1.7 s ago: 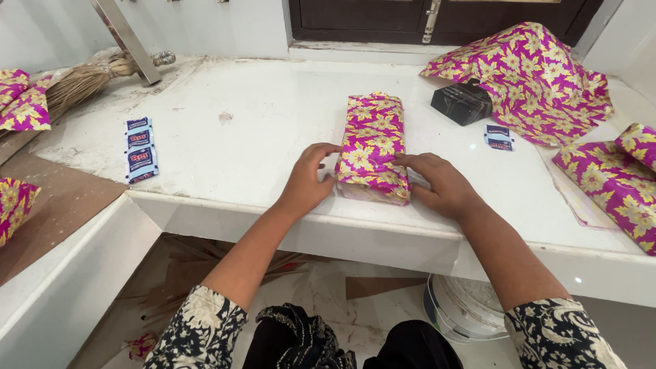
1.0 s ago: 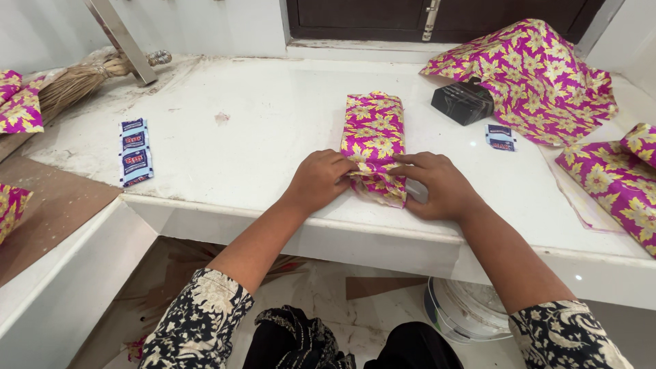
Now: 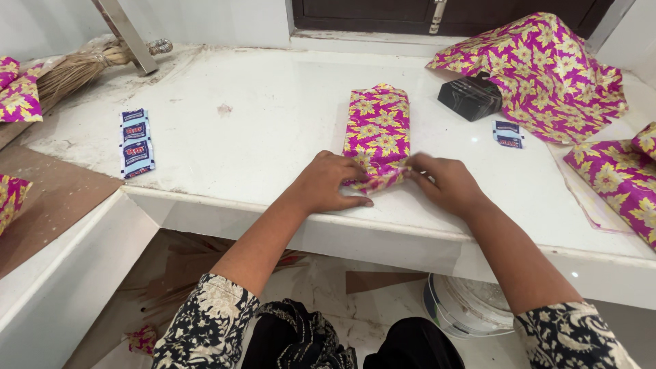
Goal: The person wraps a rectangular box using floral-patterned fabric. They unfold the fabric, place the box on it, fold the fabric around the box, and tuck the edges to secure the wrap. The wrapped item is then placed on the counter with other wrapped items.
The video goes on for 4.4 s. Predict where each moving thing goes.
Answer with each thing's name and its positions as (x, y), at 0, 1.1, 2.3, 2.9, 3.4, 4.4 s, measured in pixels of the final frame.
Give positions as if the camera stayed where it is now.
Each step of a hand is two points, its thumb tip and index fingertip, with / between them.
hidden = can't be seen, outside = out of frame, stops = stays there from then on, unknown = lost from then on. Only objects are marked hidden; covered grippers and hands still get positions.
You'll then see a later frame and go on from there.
left hand: (369, 207)/(364, 181) (367, 173)/(362, 168) (358, 181)/(356, 164) (377, 171)/(360, 159) (374, 156)/(362, 151) (368, 159)/(375, 146)
right hand: (409, 176)/(408, 167) (406, 158)/(409, 147) (393, 152)/(402, 146) (386, 152)/(395, 143) (382, 147)/(394, 141) (396, 138)/(408, 115)

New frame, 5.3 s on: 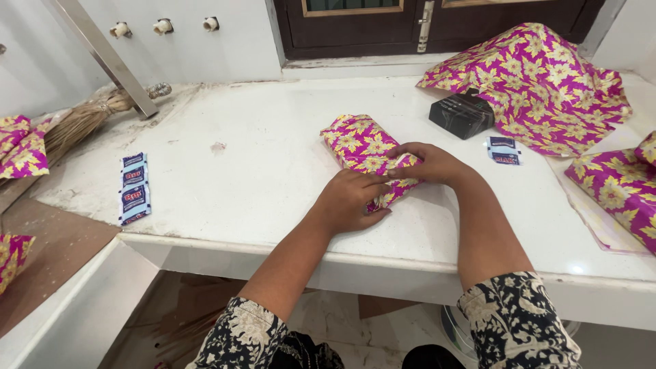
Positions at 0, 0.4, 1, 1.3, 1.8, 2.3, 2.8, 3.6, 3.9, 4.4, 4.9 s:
box wrapped in magenta floral wrapping: (368, 158) (368, 157) (366, 155) (361, 152) (345, 148) (347, 150) (355, 156) (357, 162) stops
left hand: (387, 214)/(388, 190) (380, 218)/(385, 199) (388, 193)/(385, 180) (387, 183)/(385, 174) (385, 177)/(385, 168) (375, 175)/(377, 166) (318, 144)/(309, 140) (306, 145)/(285, 150) (303, 148)/(293, 151) (307, 153)/(307, 147) (303, 136)/(298, 137)
right hand: (395, 170)/(392, 158) (394, 170)/(388, 159) (394, 170)/(397, 146) (391, 167)/(416, 151) (391, 154)/(391, 143) (392, 157)/(391, 140) (383, 186)/(392, 142) (395, 189)/(390, 146) (396, 192)/(392, 144) (397, 199)/(390, 148) (388, 196)/(389, 147)

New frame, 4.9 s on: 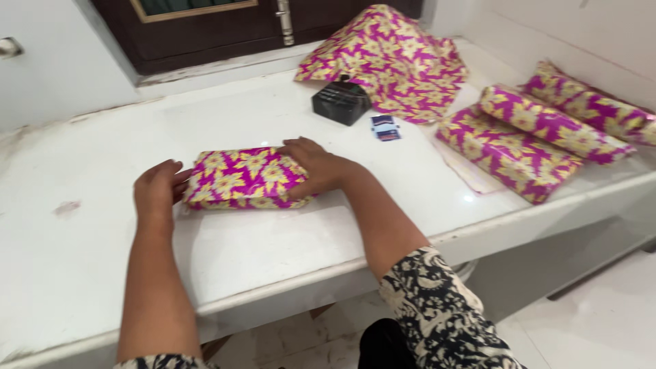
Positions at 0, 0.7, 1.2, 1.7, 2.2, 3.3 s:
box wrapped in magenta floral wrapping: (247, 178) (242, 176) (240, 157) (258, 140) (267, 136) (585, 93)
left hand: (179, 164)/(176, 165) (193, 182)/(125, 159) (156, 157)/(123, 144) (224, 166)/(179, 141) (221, 164)/(190, 131) (248, 162)/(252, 161)
right hand: (291, 202)/(279, 151) (289, 206)/(270, 148) (288, 159)/(296, 118) (301, 146)/(311, 107) (312, 111)/(323, 100) (647, 78)/(653, 81)

